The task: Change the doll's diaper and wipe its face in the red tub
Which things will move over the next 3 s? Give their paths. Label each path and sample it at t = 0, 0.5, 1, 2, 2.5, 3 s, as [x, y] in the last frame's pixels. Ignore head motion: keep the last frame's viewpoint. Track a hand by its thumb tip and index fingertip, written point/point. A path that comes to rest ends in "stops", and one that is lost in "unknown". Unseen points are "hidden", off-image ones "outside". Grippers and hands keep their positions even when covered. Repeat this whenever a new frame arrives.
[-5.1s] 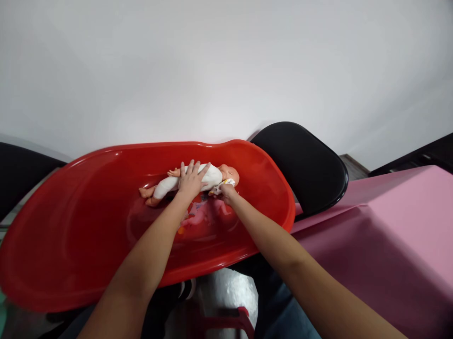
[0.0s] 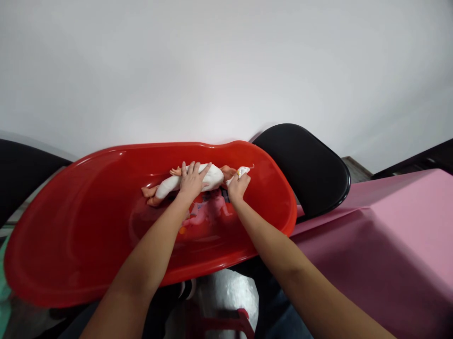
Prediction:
white washcloth with yellow print: [239, 174] [217, 173] [212, 172] [221, 176] [217, 176] [211, 180]
right hand: [235, 174]/[234, 169] [212, 187]/[214, 172] [207, 185]/[208, 172] [217, 179]/[217, 178] [215, 180]/[215, 178] [211, 182]/[211, 181]

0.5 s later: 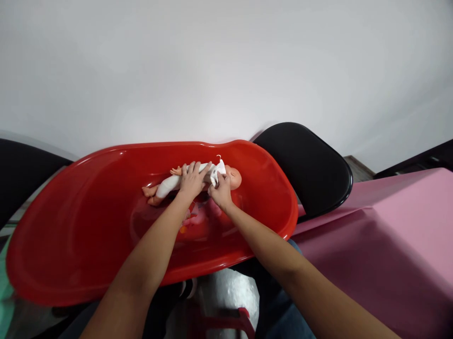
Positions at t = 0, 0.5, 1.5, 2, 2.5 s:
white washcloth with yellow print: [217, 172] [213, 172] [222, 175] [218, 175] [211, 180]
right hand: [212, 186]/[214, 171] [208, 185]/[209, 171] [217, 178]/[217, 177] [216, 179]/[215, 178] [211, 181]/[211, 180]

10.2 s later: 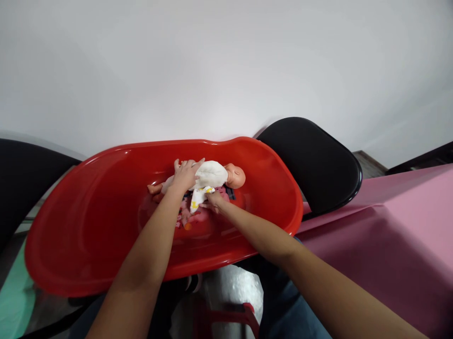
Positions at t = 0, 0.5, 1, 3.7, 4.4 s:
white washcloth with yellow print: hidden [198, 186] [199, 179] [182, 178] [164, 181]
left hand: [197, 174]/[203, 159] [202, 175]/[204, 164] [195, 180]/[201, 170] [185, 183]/[180, 175] [169, 184]/[163, 178]

